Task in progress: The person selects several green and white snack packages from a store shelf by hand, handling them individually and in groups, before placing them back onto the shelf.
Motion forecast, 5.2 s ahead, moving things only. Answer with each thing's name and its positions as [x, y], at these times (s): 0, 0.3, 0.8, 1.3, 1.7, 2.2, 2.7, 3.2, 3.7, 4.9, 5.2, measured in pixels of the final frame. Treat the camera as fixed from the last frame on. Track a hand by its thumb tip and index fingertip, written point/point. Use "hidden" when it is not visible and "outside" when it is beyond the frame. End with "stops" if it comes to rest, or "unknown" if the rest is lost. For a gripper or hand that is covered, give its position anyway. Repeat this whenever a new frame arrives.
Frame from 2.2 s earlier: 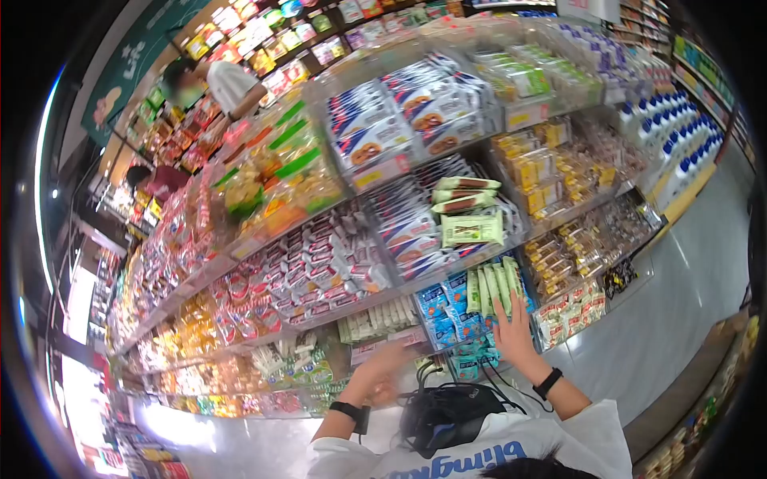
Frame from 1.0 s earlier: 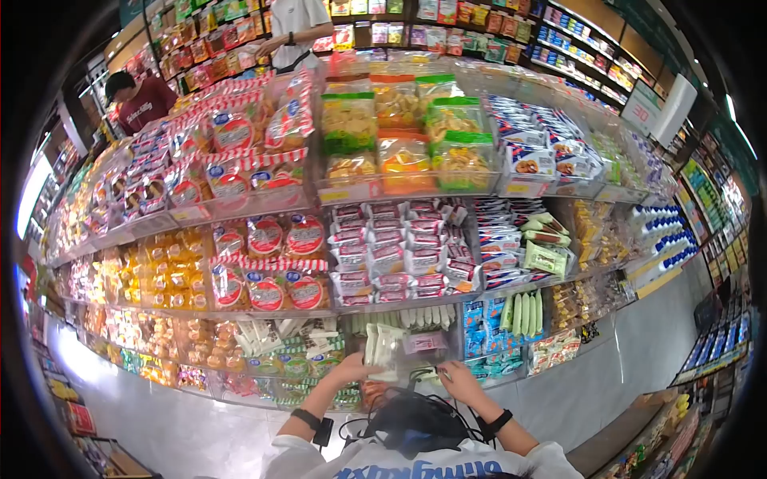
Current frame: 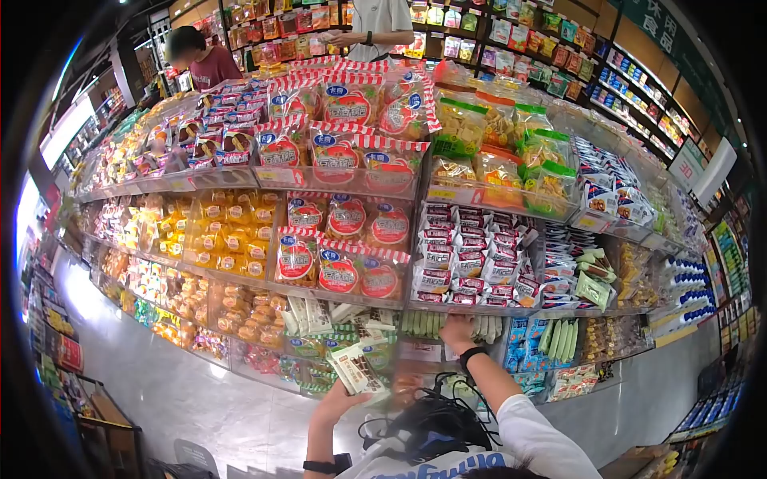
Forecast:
bunch of white snack packs: [357, 370] [369, 376] [384, 365] [384, 371] [393, 373] [402, 377] [386, 364] [364, 360] [333, 371] [364, 328] [363, 327]
left hand: [371, 396]/[362, 372] [378, 400]/[372, 369] [391, 368]/[389, 353] [371, 359]/[394, 353] [393, 371]/[387, 354] [390, 371]/[393, 361] [376, 356]/[373, 351] [357, 368]/[341, 348] [333, 374]/[318, 362] [355, 324]/[352, 327] [352, 316]/[344, 318]
right hand: [441, 329]/[451, 310] [444, 326]/[452, 311] [431, 378]/[431, 362] [400, 396]/[401, 365] [401, 400]/[410, 366] [406, 388]/[420, 353] [401, 357]/[395, 352] [391, 348]/[386, 347] [389, 317]/[386, 319] [413, 335]/[409, 335] [427, 338]/[423, 339]

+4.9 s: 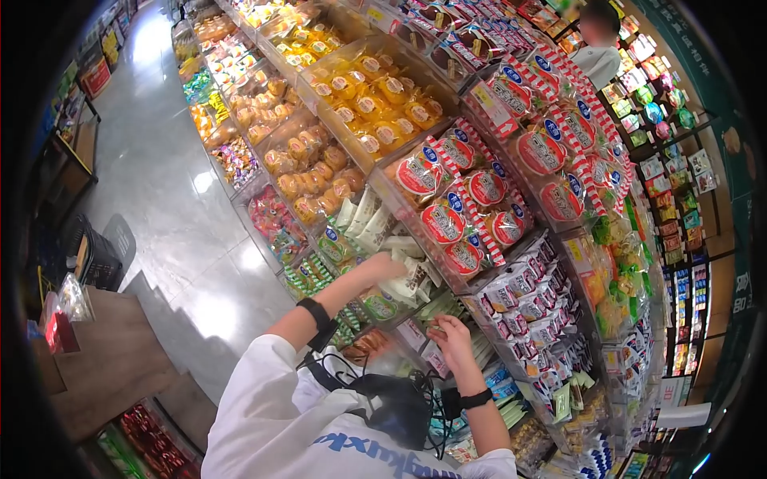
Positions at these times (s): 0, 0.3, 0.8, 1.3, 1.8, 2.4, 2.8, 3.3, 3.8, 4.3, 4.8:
bunch of white snack packs: hidden hidden hidden hidden hidden hidden hidden [466, 344] [463, 343] [394, 336] [350, 424]
left hand: [404, 269]/[394, 267] [410, 262]/[395, 255] [400, 268]/[379, 245] [421, 270]/[405, 245] [413, 279]/[414, 252] [409, 356]/[418, 351] [427, 371]/[435, 363] [451, 363]/[456, 349] [456, 362]/[454, 318] [399, 340]/[402, 327] [352, 435]/[360, 404]
right hand: [442, 320]/[437, 317] [448, 332]/[442, 329] [449, 346]/[443, 344] [445, 347]/[439, 346] [453, 357]/[448, 354] [461, 356]/[466, 357] [455, 340]/[468, 336] [462, 359]/[472, 352] [451, 385]/[467, 376] [458, 361]/[467, 352] [460, 344]/[465, 338]

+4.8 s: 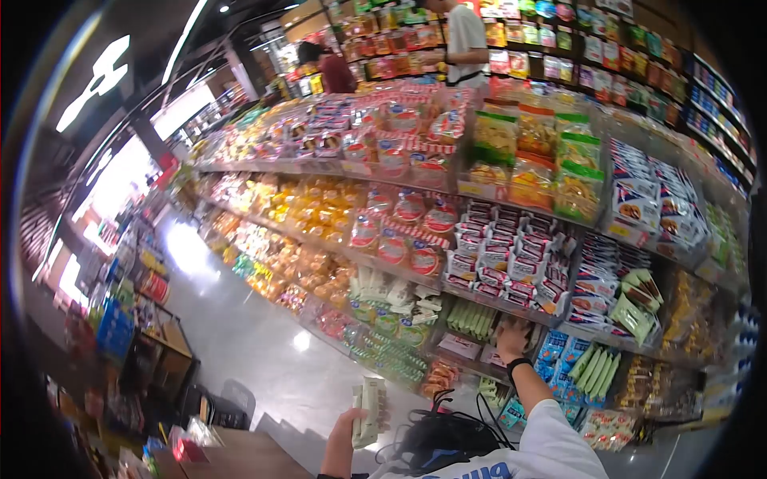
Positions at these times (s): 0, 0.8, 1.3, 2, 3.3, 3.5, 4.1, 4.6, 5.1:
bunch of white snack packs: [369, 410] [404, 430] [359, 448] [294, 471] [381, 454] [391, 453] [395, 446] [408, 446] [400, 452]
left hand: [363, 412]/[382, 397] [399, 427]/[414, 410] [367, 451]/[365, 426] [289, 470]/[297, 453] unknown
right hand: [502, 331]/[507, 324] [449, 404]/[444, 362] [372, 458]/[358, 424] [295, 472]/[298, 447] [387, 457]/[386, 437] [397, 455]/[398, 434] [400, 445]/[400, 426] [411, 445]/[410, 429] [407, 449]/[405, 433]

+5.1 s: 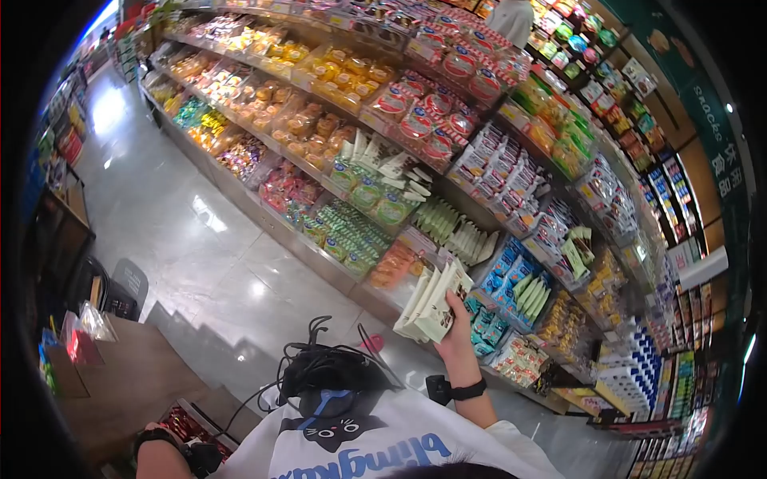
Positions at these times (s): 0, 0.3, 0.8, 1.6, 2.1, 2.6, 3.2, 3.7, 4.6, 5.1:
bunch of white snack packs: [433, 302] [434, 307] [436, 316] [433, 319] [434, 325] [435, 328] [453, 314] [491, 270] [435, 265] [432, 265]
left hand: outside outside outside outside outside outside outside/[439, 473] [485, 270]/[468, 250] [439, 266]/[428, 255] [438, 266]/[430, 258]
right hand: [450, 294]/[438, 281] [448, 299]/[437, 287] [453, 308]/[443, 296] [450, 310]/[441, 299] [454, 314]/[445, 302] [451, 318]/[443, 305] [461, 307]/[450, 299] [503, 266]/[485, 239] [480, 245]/[482, 243] [473, 245]/[479, 241]

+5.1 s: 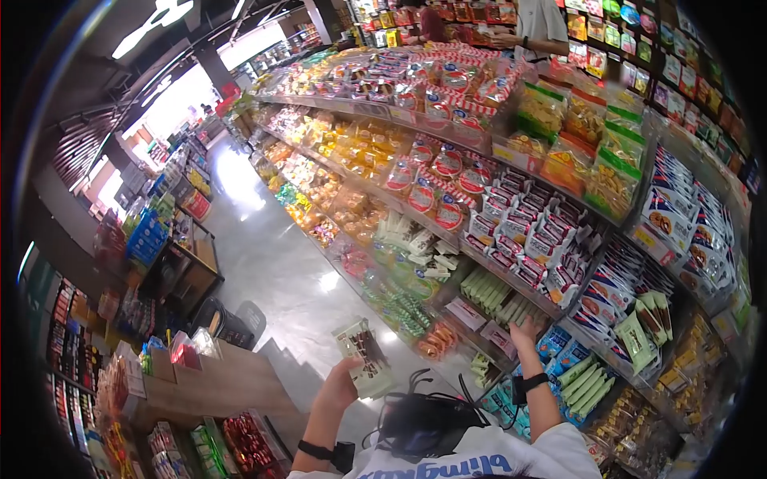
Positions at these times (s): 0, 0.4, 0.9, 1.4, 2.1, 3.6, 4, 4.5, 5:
bunch of white snack packs: [364, 358] [336, 367] [311, 372] [289, 366] [279, 388] [312, 405] [376, 366] [435, 365] [464, 361]
left hand: [359, 361]/[376, 350] [328, 370]/[345, 361] [300, 374]/[314, 366] [279, 367]/[277, 354] [261, 379]/[268, 361] [295, 417]/[321, 399] [369, 378]/[386, 367] [429, 375]/[435, 371] [431, 362]/[431, 351]
right hand: [510, 322]/[526, 315] [513, 319]/[529, 314] [501, 326]/[506, 326] [308, 382]/[294, 364] [260, 392]/[283, 358] [298, 406]/[339, 384] [369, 370]/[401, 334] [432, 369]/[447, 340] [459, 358]/[477, 348]

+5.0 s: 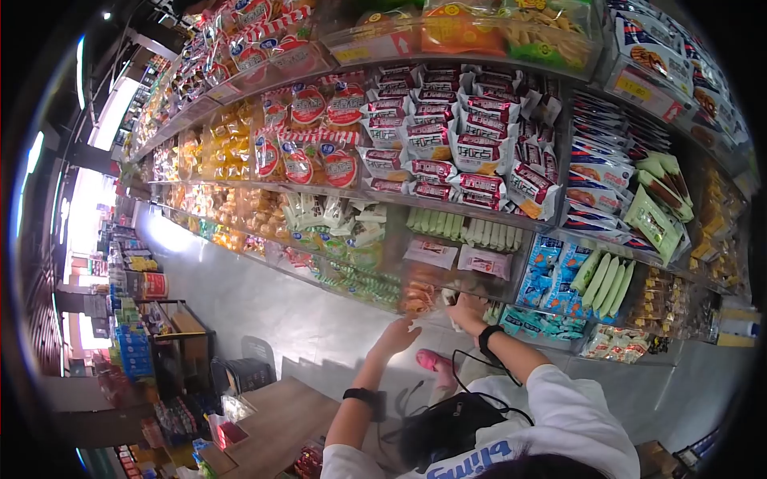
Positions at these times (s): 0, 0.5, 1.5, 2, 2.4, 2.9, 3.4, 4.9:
white snack pack: hidden hidden hidden hidden [439, 253] [365, 280] [340, 327] [353, 296]
left hand: [421, 330]/[415, 316] [394, 367]/[387, 356] [452, 289]/[450, 283] [466, 237]/[456, 233] [454, 245]/[448, 242] [340, 283]/[340, 288] [319, 340]/[309, 334] [345, 303]/[351, 290]
right hand: [448, 307]/[463, 284] [439, 301]/[461, 277] [516, 353]/[522, 343] [527, 374]/[530, 365] [542, 367]/[540, 350] [459, 272]/[459, 259] [452, 250]/[459, 241] [416, 282]/[407, 253]

